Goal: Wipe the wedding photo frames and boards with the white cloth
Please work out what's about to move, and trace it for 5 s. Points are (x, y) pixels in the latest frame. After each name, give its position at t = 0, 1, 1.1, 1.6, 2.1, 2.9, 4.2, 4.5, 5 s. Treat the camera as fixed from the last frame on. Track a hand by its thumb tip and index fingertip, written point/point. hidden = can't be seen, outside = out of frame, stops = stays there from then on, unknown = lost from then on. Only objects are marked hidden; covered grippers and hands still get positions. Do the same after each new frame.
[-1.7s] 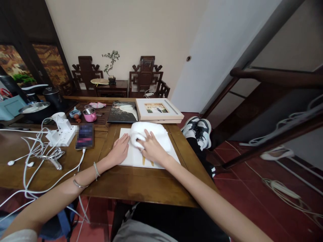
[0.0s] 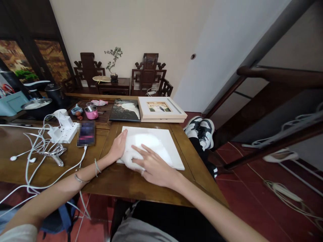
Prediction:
white fluffy cloth: (146, 151) (163, 132) (169, 137) (169, 138) (175, 153) (175, 151) (157, 134) (157, 145) (154, 136)
left hand: (125, 133)/(129, 130) (131, 144)/(133, 137) stops
right hand: (142, 169)/(130, 164) (152, 129)/(152, 128) (161, 140)/(160, 137) (164, 140)/(161, 138) (173, 162)/(170, 157) (170, 162)/(166, 157) (148, 141)/(143, 140) (152, 160)/(142, 156) (145, 144)/(141, 140)

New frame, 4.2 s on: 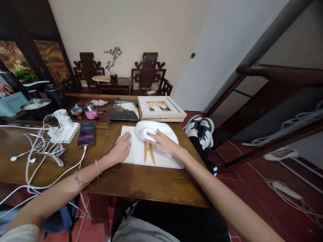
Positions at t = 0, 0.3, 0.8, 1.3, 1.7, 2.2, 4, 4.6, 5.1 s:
white fluffy cloth: (156, 134) (157, 144) (154, 136) (156, 159) (151, 133) (155, 156) (164, 132) (171, 138) (171, 141)
right hand: (148, 141)/(142, 140) (152, 160)/(142, 155) (144, 143)/(141, 139) (150, 173)/(144, 172) (141, 138)/(137, 136) (148, 167)/(143, 165) (153, 126)/(152, 128) (163, 140)/(162, 137) (167, 140)/(165, 146)

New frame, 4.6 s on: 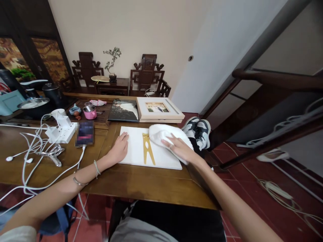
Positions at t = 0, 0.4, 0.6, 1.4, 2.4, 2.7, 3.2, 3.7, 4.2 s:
white fluffy cloth: (170, 138) (170, 141) (165, 131) (166, 133) (157, 135) (159, 158) (147, 131) (152, 146) (141, 149)
left hand: (127, 142)/(130, 136) (127, 142)/(131, 136) (127, 142)/(131, 136) (127, 142)/(131, 136) (128, 142)/(131, 136) (127, 142)/(131, 136) (128, 143)/(130, 135) (127, 143)/(130, 136) (119, 130)/(123, 126)
right hand: (162, 140)/(160, 137) (165, 141)/(164, 147) (159, 130)/(156, 132) (156, 128)/(154, 130) (144, 139)/(140, 137) (153, 171)/(147, 168) (135, 135)/(133, 133) (146, 153)/(145, 157) (131, 166)/(126, 165)

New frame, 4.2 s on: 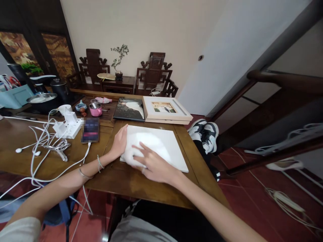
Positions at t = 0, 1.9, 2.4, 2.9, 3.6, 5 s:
white fluffy cloth: (147, 149) (173, 132) (188, 166) (166, 143) (161, 133) (159, 137)
left hand: (125, 128)/(129, 125) (136, 144)/(136, 136) (136, 144)/(137, 136) (136, 144)/(137, 136) (134, 142)/(137, 136) (133, 143)/(137, 136)
right hand: (136, 166)/(131, 164) (166, 128)/(165, 133) (189, 165)/(192, 173) (155, 148)/(150, 147) (150, 135)/(146, 135) (150, 143)/(145, 140)

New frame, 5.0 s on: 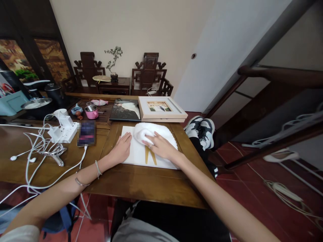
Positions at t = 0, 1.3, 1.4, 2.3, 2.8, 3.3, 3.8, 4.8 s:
white fluffy cloth: (155, 136) (161, 130) (170, 133) (171, 137) (169, 141) (164, 159) (157, 131) (151, 140)
right hand: (146, 143)/(141, 141) (152, 125)/(150, 126) (161, 132)/(159, 131) (162, 138)/(160, 136) (159, 140)/(156, 141) (156, 179)/(151, 178) (144, 134)/(142, 132) (139, 153)/(136, 150)

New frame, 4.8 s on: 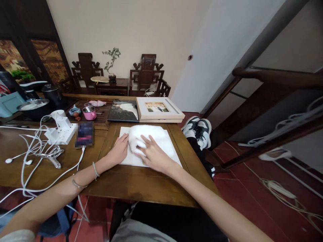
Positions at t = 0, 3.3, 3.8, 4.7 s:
white fluffy cloth: (149, 141) (173, 154) (162, 158) (155, 159)
right hand: (136, 154)/(134, 151) (171, 145)/(174, 155) (156, 164)/(154, 170) (149, 169)/(145, 169)

